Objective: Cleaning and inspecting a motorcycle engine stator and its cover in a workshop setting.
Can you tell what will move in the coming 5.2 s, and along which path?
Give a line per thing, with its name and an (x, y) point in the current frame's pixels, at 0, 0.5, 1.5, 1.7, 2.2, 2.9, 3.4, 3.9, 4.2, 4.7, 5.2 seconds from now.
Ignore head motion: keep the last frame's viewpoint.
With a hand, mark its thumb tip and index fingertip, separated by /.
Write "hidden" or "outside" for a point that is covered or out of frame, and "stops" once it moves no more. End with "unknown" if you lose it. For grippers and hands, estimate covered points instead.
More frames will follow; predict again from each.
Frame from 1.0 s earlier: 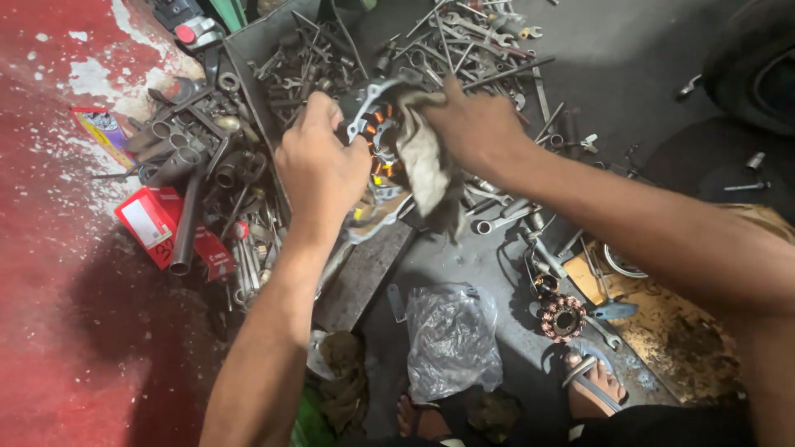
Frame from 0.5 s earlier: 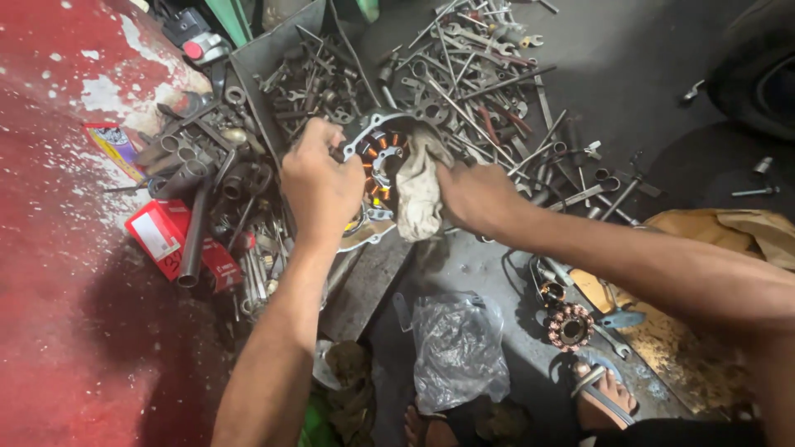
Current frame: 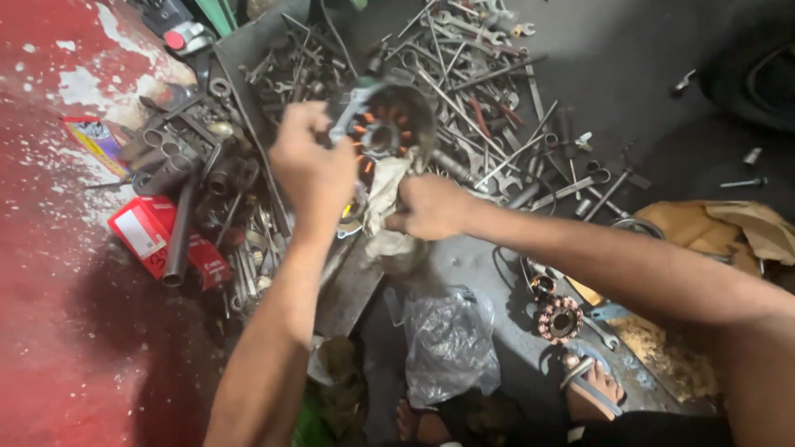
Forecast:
engine cover with copper stator: (388, 147) (376, 118) (340, 72) (325, 71) (356, 110) (329, 95) (360, 132) (434, 208) (338, 122) (271, 36) (272, 24)
dirty white rag: (390, 214) (440, 180) outside (405, 164) (336, 275) (419, 269) (514, 168) (555, 158) (518, 119) (463, 250) (476, 283)
left hand: (335, 140)/(326, 116) (314, 119)/(298, 114) (289, 97)/(266, 46) (287, 100)/(251, 39) (305, 135)/(277, 72) (281, 137)/(225, 70) (269, 136)/(256, 81) (283, 211)/(276, 178) (250, 134)/(258, 106) (170, 55)/outside (172, 44)/outside
right hand: (395, 225)/(404, 214) (459, 188)/(461, 184) outside (417, 209)/(416, 150) (325, 260)/(303, 196) (445, 277)/(433, 262) (500, 163)/(482, 115) (566, 187)/(520, 137) (489, 101)/(463, 62) (461, 311)/(451, 305) (452, 116)/(428, 11)

